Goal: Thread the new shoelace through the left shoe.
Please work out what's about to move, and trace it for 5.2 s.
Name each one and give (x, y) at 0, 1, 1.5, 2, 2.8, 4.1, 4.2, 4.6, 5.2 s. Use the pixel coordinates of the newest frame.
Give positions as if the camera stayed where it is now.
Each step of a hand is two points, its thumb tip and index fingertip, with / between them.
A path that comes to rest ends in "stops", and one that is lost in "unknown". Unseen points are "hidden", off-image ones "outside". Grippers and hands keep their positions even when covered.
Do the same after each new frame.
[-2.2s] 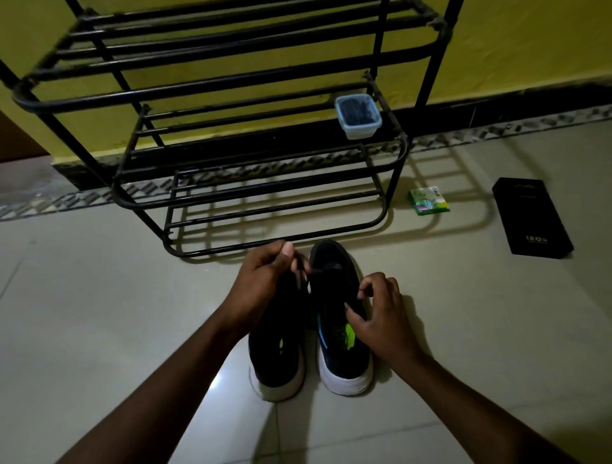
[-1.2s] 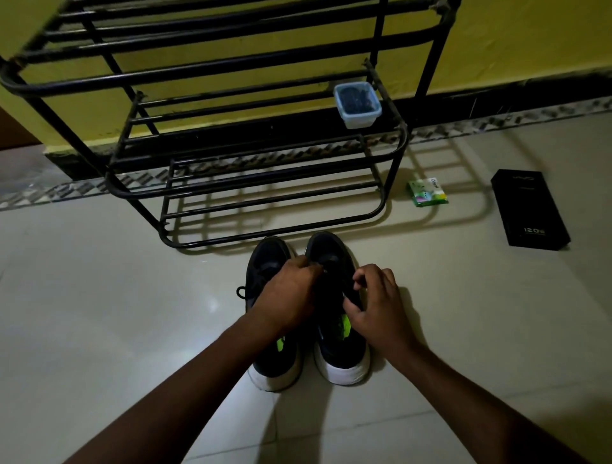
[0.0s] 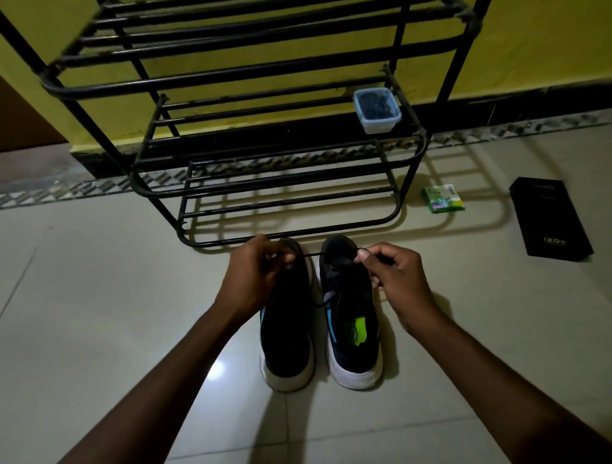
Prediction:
black shoelace: (330, 255) (352, 291) (363, 291) (364, 290) (362, 300) (380, 255) (377, 227) (392, 252) (397, 252)
left hand: (288, 258)/(293, 257) (337, 284)/(336, 286) (357, 288)/(351, 292) (360, 292)/(352, 294) (358, 295)/(340, 289) (336, 248)/(341, 260) (337, 234)/(342, 247) (321, 195)/(338, 197) (344, 201)/(328, 176)
right hand: (362, 252)/(358, 262) (357, 299)/(366, 283) (367, 299)/(373, 285) (370, 292)/(372, 286) (369, 298)/(372, 299) (408, 215)/(411, 206) (405, 204)/(415, 182) (398, 200)/(403, 183) (412, 189)/(410, 186)

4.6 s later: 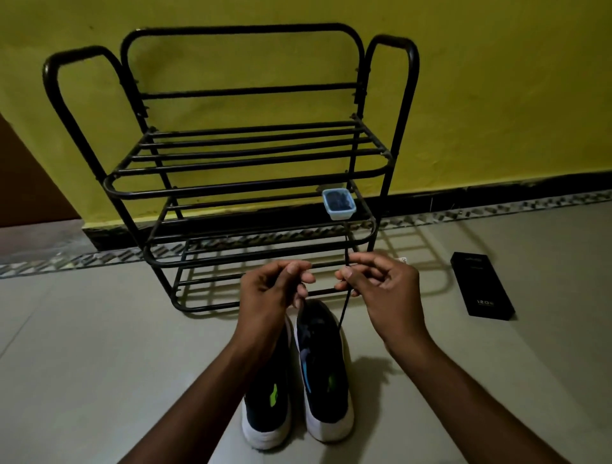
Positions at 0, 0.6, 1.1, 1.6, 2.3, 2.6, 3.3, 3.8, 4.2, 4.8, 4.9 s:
black shoelace: (344, 304) (347, 303) (347, 302) (341, 290) (333, 282) (333, 281) (337, 288) (344, 351) (329, 346) stops
left hand: (295, 265)/(307, 266) (311, 269)/(300, 252) (315, 271)/(316, 258) (314, 255)/(324, 252) (316, 249)/(314, 252) (315, 251)/(314, 255) (305, 254)/(312, 259) (310, 336)/(315, 330) (317, 338)/(315, 335) (327, 338)/(328, 334) (329, 337)/(327, 334)
right hand: (346, 268)/(348, 257) (354, 261)/(352, 259) (352, 259)/(352, 257) (343, 256)/(344, 254) (333, 259)/(337, 255) (331, 259)/(336, 255) (336, 259)/(337, 260) (347, 319)/(343, 317) (330, 363)/(333, 346) (335, 360)/(334, 347) (337, 362)/(336, 348)

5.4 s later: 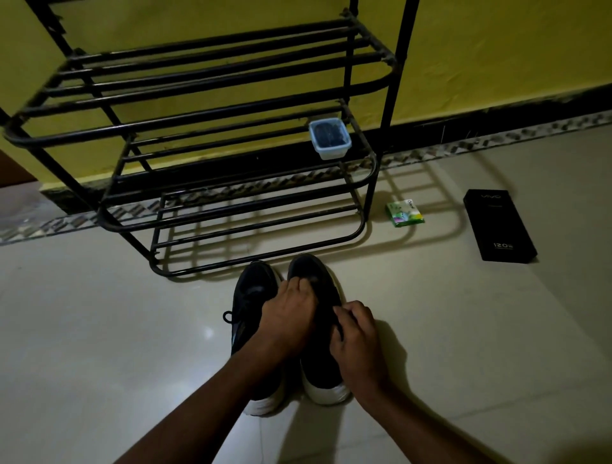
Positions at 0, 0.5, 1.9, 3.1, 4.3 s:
black shoelace: (325, 307) (321, 305) (318, 239) (335, 269) (327, 299)
left hand: (315, 299)/(305, 285) (307, 309)/(304, 308) (289, 203)/(291, 200) (271, 214)/(282, 225) (326, 291)/(331, 293)
right hand: (334, 330)/(332, 311) (337, 320)/(335, 313) (315, 204)/(319, 193) (324, 206)/(324, 207) (329, 302)/(328, 294)

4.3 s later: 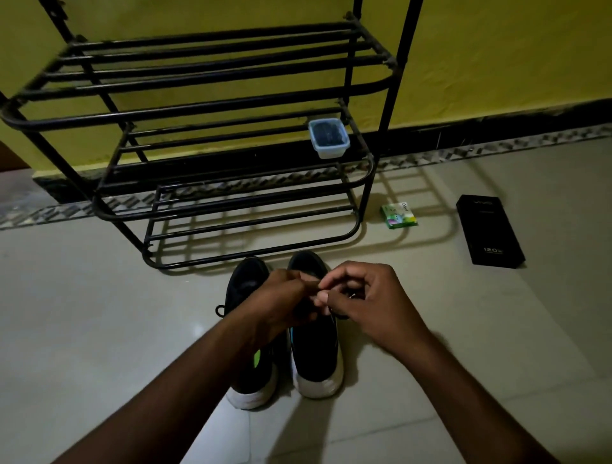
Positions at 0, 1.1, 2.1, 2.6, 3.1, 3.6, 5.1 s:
black shoelace: (320, 295) (295, 287) (315, 279) (317, 278) (314, 285) (316, 305) (316, 295)
left hand: (320, 287)/(324, 289) (277, 258)/(271, 274) (313, 287)/(300, 282) (314, 289)/(299, 287) (302, 280)/(292, 285) (280, 297)/(270, 300) (301, 274)/(307, 294)
right hand: (322, 296)/(322, 289) (309, 309)/(305, 308) (329, 270)/(322, 266) (331, 268)/(322, 264) (328, 283)/(334, 287) (353, 299)/(368, 306) (337, 291)/(332, 300)

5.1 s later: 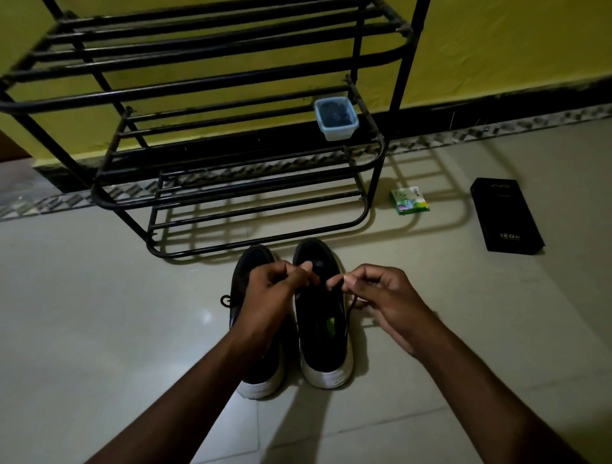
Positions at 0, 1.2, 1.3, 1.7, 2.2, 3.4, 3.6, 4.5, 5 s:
left hand: (308, 263)/(314, 284) (319, 282)/(316, 268) (317, 283)/(314, 270) (289, 284)/(301, 276) (289, 277)/(285, 278) (320, 280)/(316, 282) (315, 278)/(312, 272) (264, 285)/(276, 281) (250, 290)/(263, 287)
right hand: (346, 281)/(340, 290) (324, 282)/(317, 273) (318, 279)/(318, 277) (345, 270)/(343, 270) (348, 289)/(342, 282) (326, 273)/(322, 264) (324, 274)/(325, 264) (357, 285)/(355, 273) (375, 300)/(368, 298)

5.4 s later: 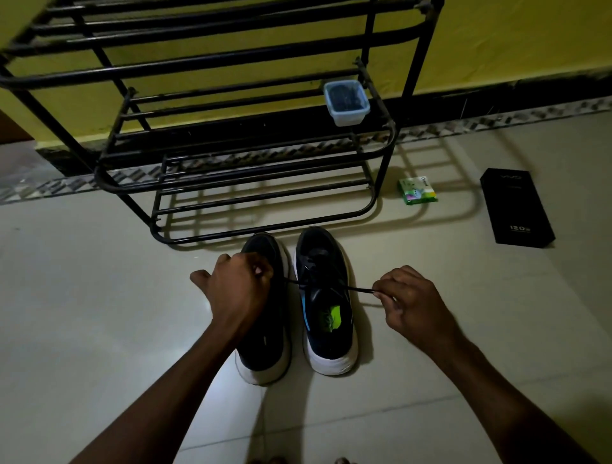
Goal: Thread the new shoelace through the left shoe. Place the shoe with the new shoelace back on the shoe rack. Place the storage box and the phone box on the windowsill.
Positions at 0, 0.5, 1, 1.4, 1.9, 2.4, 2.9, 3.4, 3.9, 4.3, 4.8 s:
black sneaker with white sole (left foot): (266, 323) (266, 323) (250, 303) (228, 294) (141, 212) (152, 20) (187, 17) (191, 4) (173, 17) (173, 17) hidden
black sneaker with white sole (right foot): (326, 301) (326, 301) (321, 296) (319, 278) (308, 210) outside outside outside outside outside hidden
black shoelace: (325, 285) (323, 281) outside outside outside outside outside outside outside hidden hidden
black phone box: (516, 208) (516, 208) (516, 208) (516, 208) (516, 208) (516, 208) (516, 208) (516, 208) (516, 208) (516, 208) (520, 191)
left hand: (256, 272)/(268, 272) (274, 290)/(270, 279) (253, 364)/(264, 348) (218, 362)/(242, 337) (51, 354)/(138, 262) (74, 17)/outside outside outside (450, 23)/(425, 8) (470, 161)/(463, 142) (426, 201)/(429, 178)
right hand: (384, 293)/(377, 292) (374, 291)/(370, 280) (328, 362)/(327, 342) (314, 343)/(318, 303) (266, 340)/(276, 251) outside outside outside (498, 12)/(514, 1) (496, 147)/(504, 141) (495, 224)/(525, 192)

